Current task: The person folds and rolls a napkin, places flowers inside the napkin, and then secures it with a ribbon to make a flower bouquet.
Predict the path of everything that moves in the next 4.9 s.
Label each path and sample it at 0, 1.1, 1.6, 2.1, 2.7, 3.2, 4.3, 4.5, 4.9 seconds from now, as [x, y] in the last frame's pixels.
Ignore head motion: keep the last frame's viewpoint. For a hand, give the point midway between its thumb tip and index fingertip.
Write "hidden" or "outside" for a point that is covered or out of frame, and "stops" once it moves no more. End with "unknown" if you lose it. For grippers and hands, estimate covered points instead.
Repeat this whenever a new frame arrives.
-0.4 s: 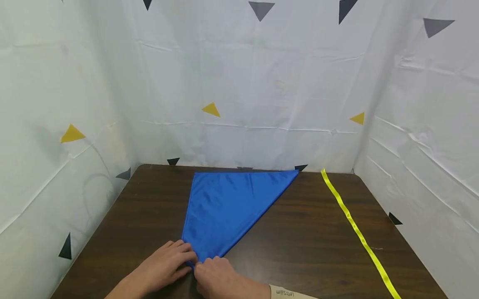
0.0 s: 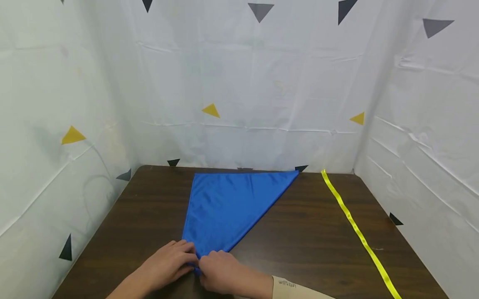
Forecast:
left hand: [200, 263] [201, 260] [201, 259] [203, 258] [205, 258] [205, 257] [206, 253] stops
right hand: [210, 270] [212, 269] [207, 270] [212, 268] [212, 265] [212, 264] [214, 260] [214, 260] [217, 261]

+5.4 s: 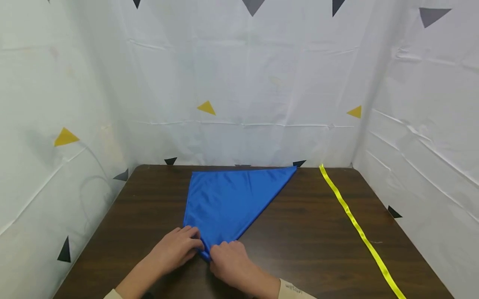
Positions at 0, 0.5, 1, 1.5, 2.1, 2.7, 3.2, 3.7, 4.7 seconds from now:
left hand: [204, 247] [206, 244] [206, 245] [206, 244] [207, 243] [209, 240] [211, 241] [211, 239] [212, 237]
right hand: [219, 258] [222, 258] [220, 254] [218, 255] [223, 254] [224, 253] [226, 251] stops

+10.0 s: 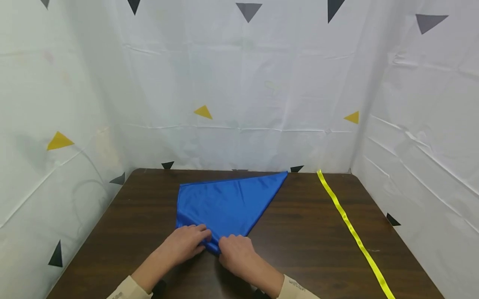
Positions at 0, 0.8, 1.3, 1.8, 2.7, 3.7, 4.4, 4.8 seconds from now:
left hand: [210, 240] [212, 236] [215, 235] [218, 234] [220, 229] [224, 232] [223, 227] [223, 227]
right hand: [229, 249] [227, 245] [229, 244] [228, 240] [228, 237] [235, 239] [238, 236] [236, 233]

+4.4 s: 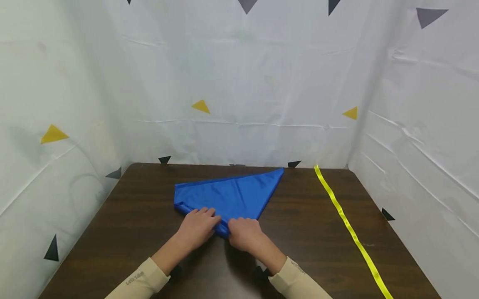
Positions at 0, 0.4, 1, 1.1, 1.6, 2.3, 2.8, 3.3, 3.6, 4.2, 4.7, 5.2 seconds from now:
blue satin napkin: [226, 200] [227, 200] [228, 199] [228, 199] [229, 199] [229, 202] [228, 204] [229, 203] [229, 204] [229, 208] stops
right hand: [236, 231] [233, 228] [236, 227] [236, 227] [236, 227] [237, 230] [240, 227] [239, 227] [241, 229] [245, 231] [246, 233] [249, 233]

